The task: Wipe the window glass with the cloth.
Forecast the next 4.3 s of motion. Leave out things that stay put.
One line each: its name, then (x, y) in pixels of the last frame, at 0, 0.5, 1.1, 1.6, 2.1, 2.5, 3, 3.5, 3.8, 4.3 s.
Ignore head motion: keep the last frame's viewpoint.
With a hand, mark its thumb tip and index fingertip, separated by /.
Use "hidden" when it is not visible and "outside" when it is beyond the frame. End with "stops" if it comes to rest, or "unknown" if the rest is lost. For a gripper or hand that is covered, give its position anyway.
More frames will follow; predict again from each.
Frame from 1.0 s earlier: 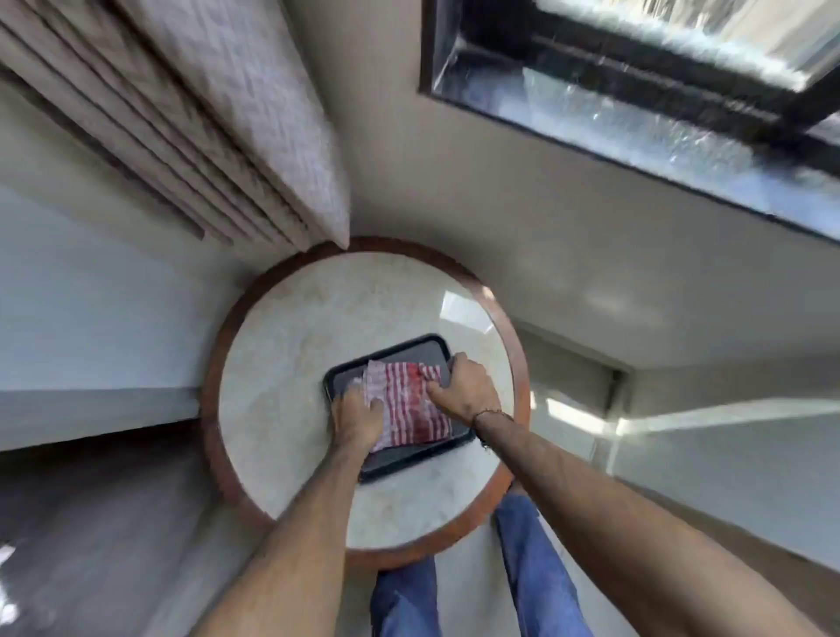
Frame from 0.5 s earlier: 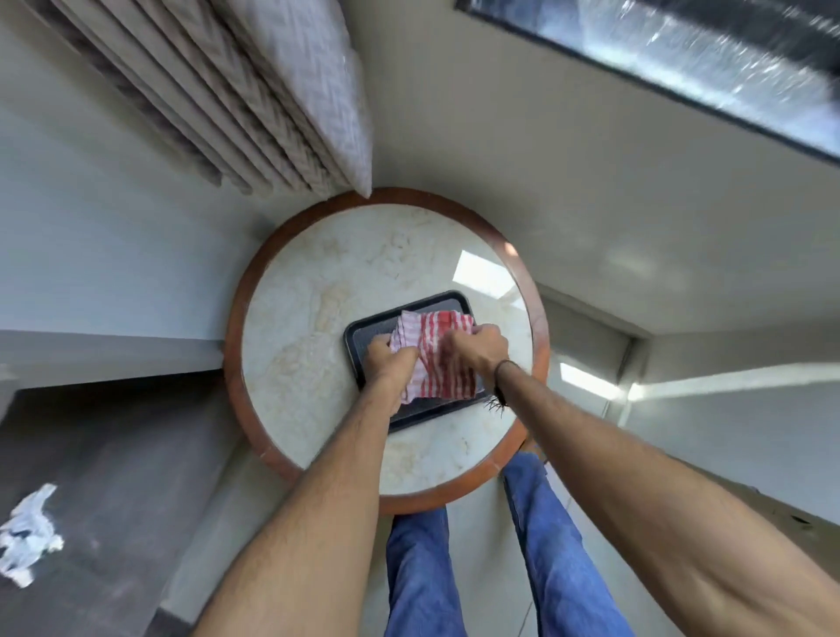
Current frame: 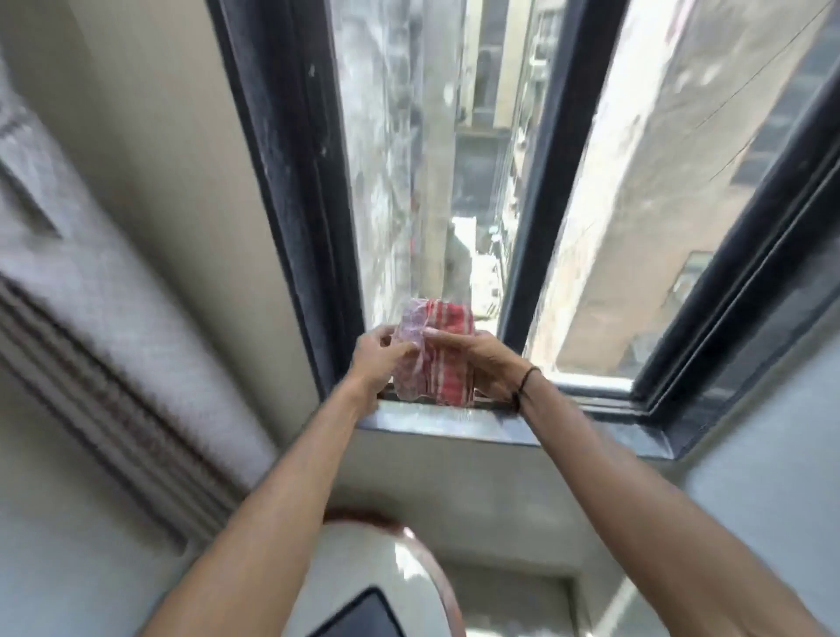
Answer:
red and white striped cloth: (434, 352) (552, 72) (499, 92) (475, 68) (574, 178) (796, 85) (756, 44) (675, 101) (664, 183) (416, 482)
left hand: (418, 353)/(416, 341) (374, 7)/outside (375, 4)/outside (376, 2)/outside (485, 27)/outside outside outside outside (583, 176)/(571, 122) (380, 463)/(415, 471)
right hand: (425, 338)/(422, 341) (529, 105)/(535, 79) (483, 114)/(483, 72) (458, 103)/(465, 42) (597, 145)/(578, 138) (754, 67)/(811, 33) (679, 86)/(727, 16) (639, 154)/(635, 135) (657, 207)/(643, 199) (416, 465)/(402, 476)

